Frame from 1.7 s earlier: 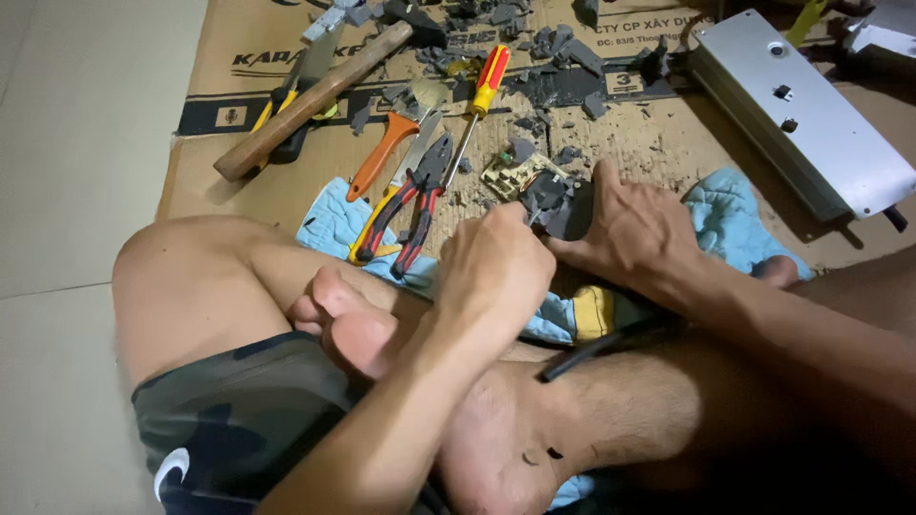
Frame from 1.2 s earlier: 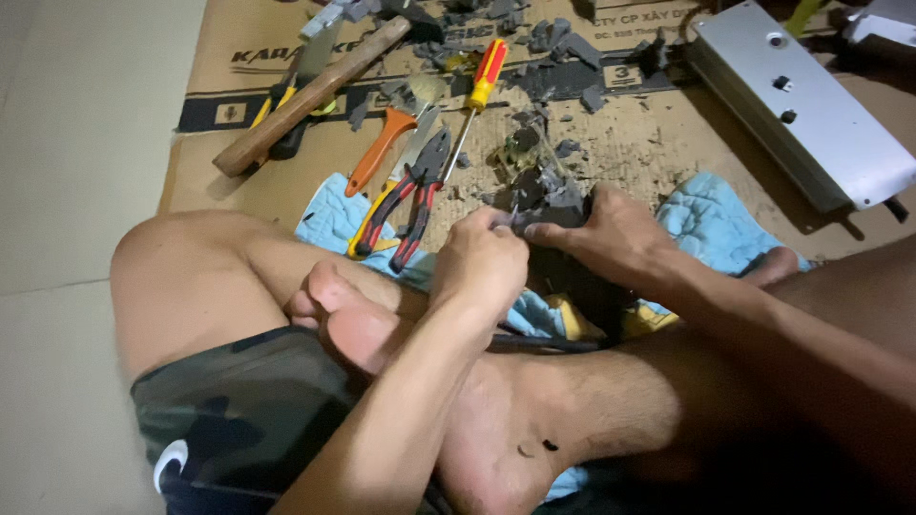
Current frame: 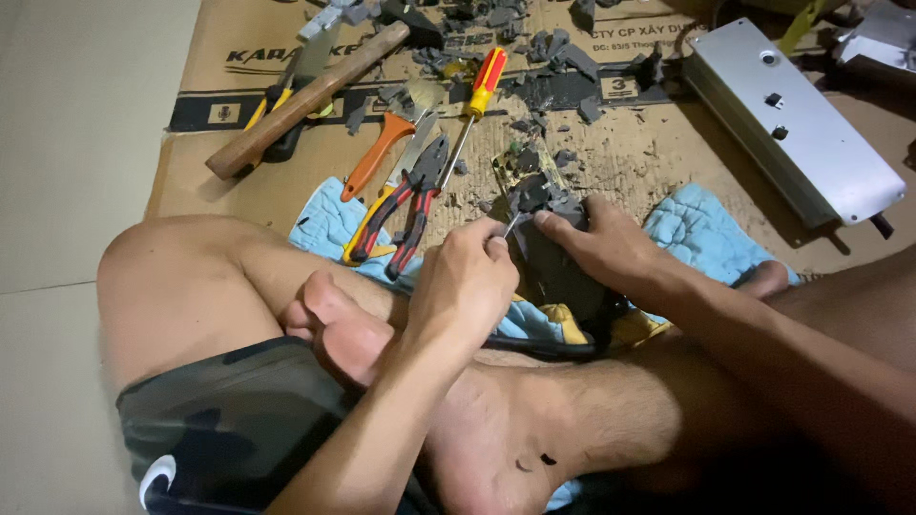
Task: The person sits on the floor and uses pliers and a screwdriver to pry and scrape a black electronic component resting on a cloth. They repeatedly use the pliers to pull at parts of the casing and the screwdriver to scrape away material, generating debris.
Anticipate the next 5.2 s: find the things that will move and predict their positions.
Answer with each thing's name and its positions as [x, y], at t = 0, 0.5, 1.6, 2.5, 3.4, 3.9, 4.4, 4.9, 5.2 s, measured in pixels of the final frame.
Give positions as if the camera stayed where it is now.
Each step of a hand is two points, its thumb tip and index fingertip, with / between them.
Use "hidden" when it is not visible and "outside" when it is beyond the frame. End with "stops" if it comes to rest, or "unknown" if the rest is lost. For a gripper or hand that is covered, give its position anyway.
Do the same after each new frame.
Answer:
small screwdriver with amber handle: [505, 235] [505, 231] hidden [503, 222] [544, 249] [460, 262] [478, 235] [481, 232] [480, 226]
dark gray casing chunk: hidden hidden hidden hidden hidden [629, 208] [680, 186] hidden hidden
left hand: [494, 238]/[508, 235] [498, 253]/[510, 232] [526, 232]/[523, 223] [496, 208]/[506, 212] [543, 225]/[554, 232] [464, 221]/[476, 227] [491, 243]/[485, 234] [496, 244]/[495, 247] [498, 232]/[492, 231]
right hand: [533, 213]/[573, 223] [535, 215]/[576, 229] [547, 218]/[583, 231] [532, 218]/[577, 232] [564, 244]/[582, 227] [615, 221]/[615, 233] [640, 185]/[671, 225] outside/[681, 49] [517, 270]/[586, 217]

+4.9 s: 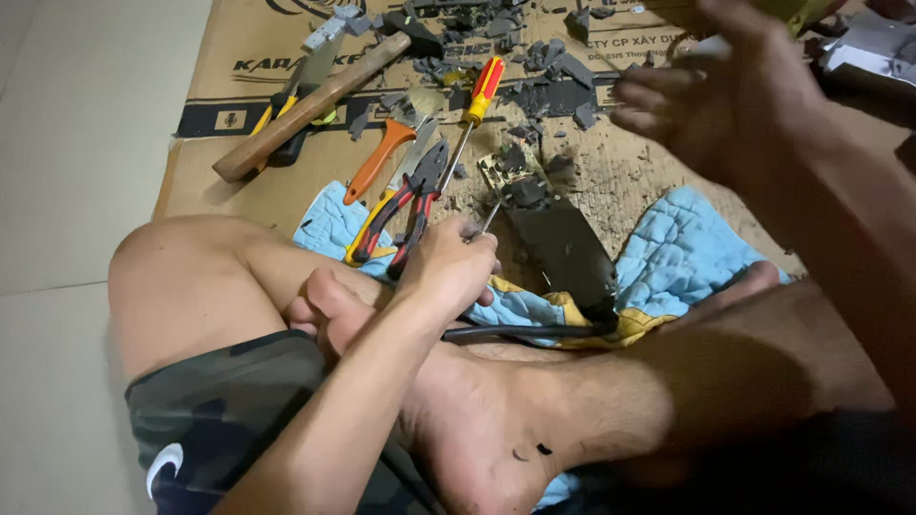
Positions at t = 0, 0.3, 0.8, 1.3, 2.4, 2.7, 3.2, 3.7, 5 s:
black potted circuit board with cable: [555, 236] [545, 228] [581, 224] [576, 224] [569, 217] [571, 216] [574, 213] [572, 214] [606, 209]
small screwdriver with amber handle: [481, 233] [480, 228] [491, 234] [505, 247] [525, 246] [520, 244] [504, 228] [485, 222] [512, 196]
left hand: [496, 245]/[495, 248] [498, 233]/[492, 232] [490, 237]/[493, 241] [504, 257]/[511, 248] [527, 270]/[521, 265] [522, 249]/[534, 263] [466, 246]/[486, 241] [479, 229]/[474, 253] [514, 185]/[495, 212]
right hand: outside/[674, 58] [516, 272]/[584, 220] [564, 261]/[590, 196] [557, 258]/[594, 201] [544, 253]/[594, 198] [550, 250]/[592, 197] [554, 243]/[591, 197] [557, 250]/[592, 197] [584, 203]/[584, 182]

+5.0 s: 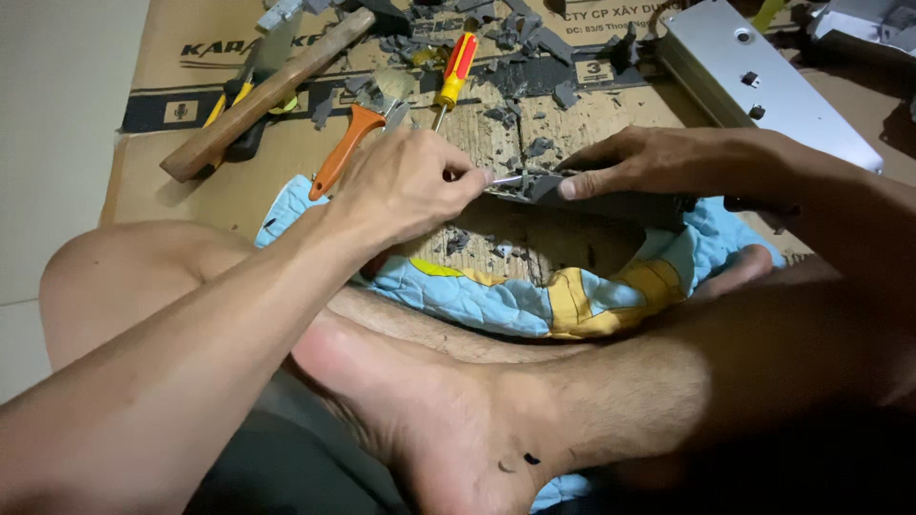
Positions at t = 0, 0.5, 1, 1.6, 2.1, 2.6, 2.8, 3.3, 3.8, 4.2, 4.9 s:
black potted circuit board with cable: [587, 195] [578, 185] [559, 184] [567, 163] [546, 172] [552, 167] [550, 163] [546, 174] [543, 166] [530, 167] [541, 178]
small screwdriver with amber handle: [487, 183] [484, 184] [504, 213] hidden hidden [482, 190] [484, 180] [506, 172] [500, 164] [501, 169] [501, 179]
left hand: [488, 172]/[469, 201] [488, 202]/[476, 227] [507, 220]/[499, 239] [536, 202]/[542, 217] [527, 207]/[531, 218] [487, 205]/[479, 229] [480, 189]/[491, 181] [505, 191]/[504, 182] [491, 187]/[494, 191] [481, 190]/[483, 195] [494, 186]/[500, 187]
right hand: [564, 189]/[564, 165] [548, 177]/[556, 170] [542, 169]/[553, 170] [547, 160]/[559, 171] [551, 202]/[569, 171] [528, 173]/[560, 182] [536, 165]/[569, 170] [526, 171]/[572, 171] [522, 173]/[570, 172] [517, 182]/[567, 174] [520, 182]/[566, 172]

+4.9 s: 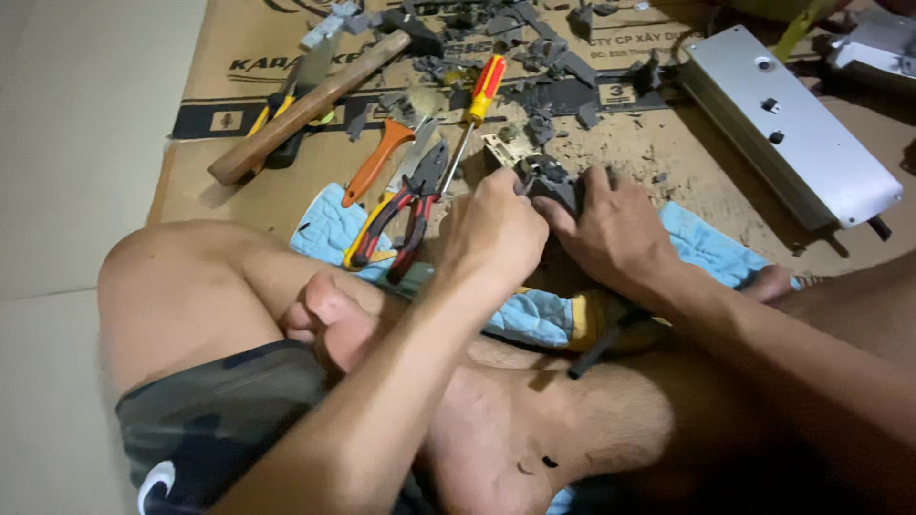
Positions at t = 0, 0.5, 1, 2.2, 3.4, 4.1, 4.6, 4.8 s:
black potted circuit board with cable: [560, 193] [560, 185] [553, 188] [551, 189] [600, 173] [572, 198] stops
small screwdriver with amber handle: [522, 193] [526, 201] [526, 195] [520, 185] [502, 220] stops
red and black pliers: [412, 200] [412, 200] [412, 200] [412, 200] [416, 193] [469, 204] [511, 210] [517, 212]
left hand: [517, 199]/[521, 201] [530, 214]/[533, 207] [529, 206]/[537, 211] [518, 220]/[517, 192] [424, 222]/[399, 190] [482, 224]/[447, 207] [503, 220]/[490, 227] [541, 210]/[492, 207]
right hand: [540, 196]/[584, 188] [538, 198]/[587, 190] [552, 209]/[586, 189] [533, 200]/[590, 194] [588, 161]/[602, 213] [542, 203]/[609, 195] [530, 213]/[614, 183] [532, 217]/[616, 181]

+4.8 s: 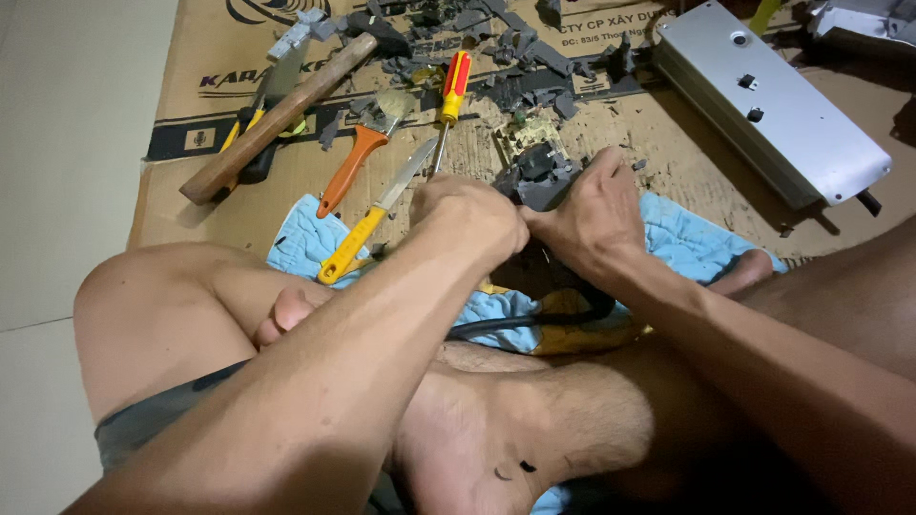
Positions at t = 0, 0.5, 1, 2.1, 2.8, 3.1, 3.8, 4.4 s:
black potted circuit board with cable: [547, 189] [551, 192] [543, 191] [554, 220] [571, 194] [572, 202] [575, 210] [584, 181]
red and black pliers: [494, 212] [481, 251] [475, 255] [470, 257] [489, 261] [504, 263] [522, 273] [499, 250]
small copper coil part: hidden hidden hidden hidden hidden hidden [545, 176] [597, 120]
left hand: [519, 208]/[471, 208] [511, 233]/[509, 242] [504, 227]/[481, 232] [522, 231]/[510, 249] [546, 233]/[531, 260] [551, 233]/[548, 270] [559, 270]/[565, 287] [524, 245]/[534, 263]
right hand: [509, 216]/[594, 174] [513, 213]/[584, 178] [504, 226]/[576, 169] [519, 217]/[539, 237] [561, 174]/[584, 134] [552, 171]/[549, 187] [546, 182]/[549, 189] [599, 118]/[606, 113]

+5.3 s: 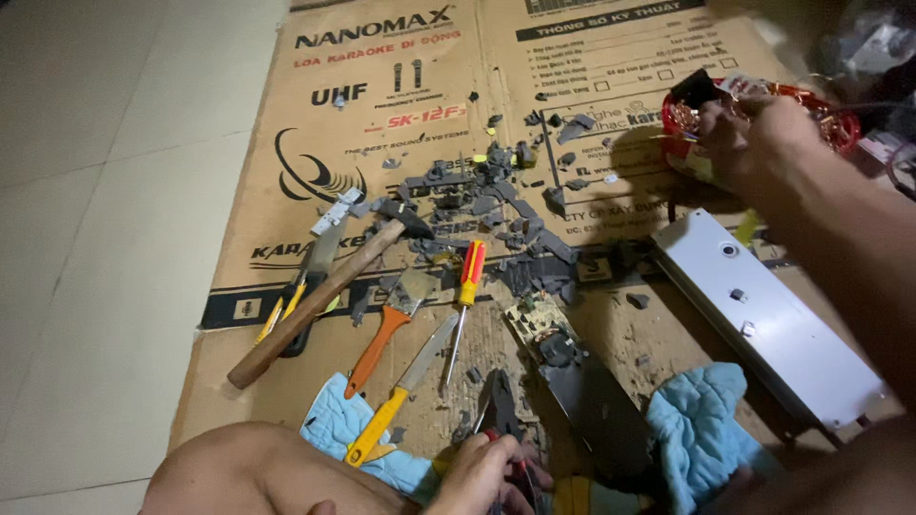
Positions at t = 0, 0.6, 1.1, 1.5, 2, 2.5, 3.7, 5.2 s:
black potted circuit board with cable: [584, 398] [560, 350] [549, 373] [579, 336] [570, 352] [560, 364] [564, 358] [542, 370]
small screwdriver with amber handle: [491, 371] [491, 371] [491, 371] [478, 381] [533, 348] [520, 350] hidden hidden
red and black pliers: [501, 429] [462, 390] [395, 351] stops
left hand: [522, 443]/[522, 456] [485, 408]/[481, 410] [484, 403]/[459, 377] [481, 411]/[468, 390] [532, 377]/[532, 373] [510, 376]/[512, 372] [530, 399]/[547, 403] [494, 418]/[508, 415]
right hand: [749, 107]/[729, 106] [552, 383]/[592, 316] [544, 381]/[567, 334] [592, 325]/[595, 325] [567, 373]/[601, 343] [555, 371]/[580, 334] [565, 389]/[593, 336] [520, 412]/[578, 368]

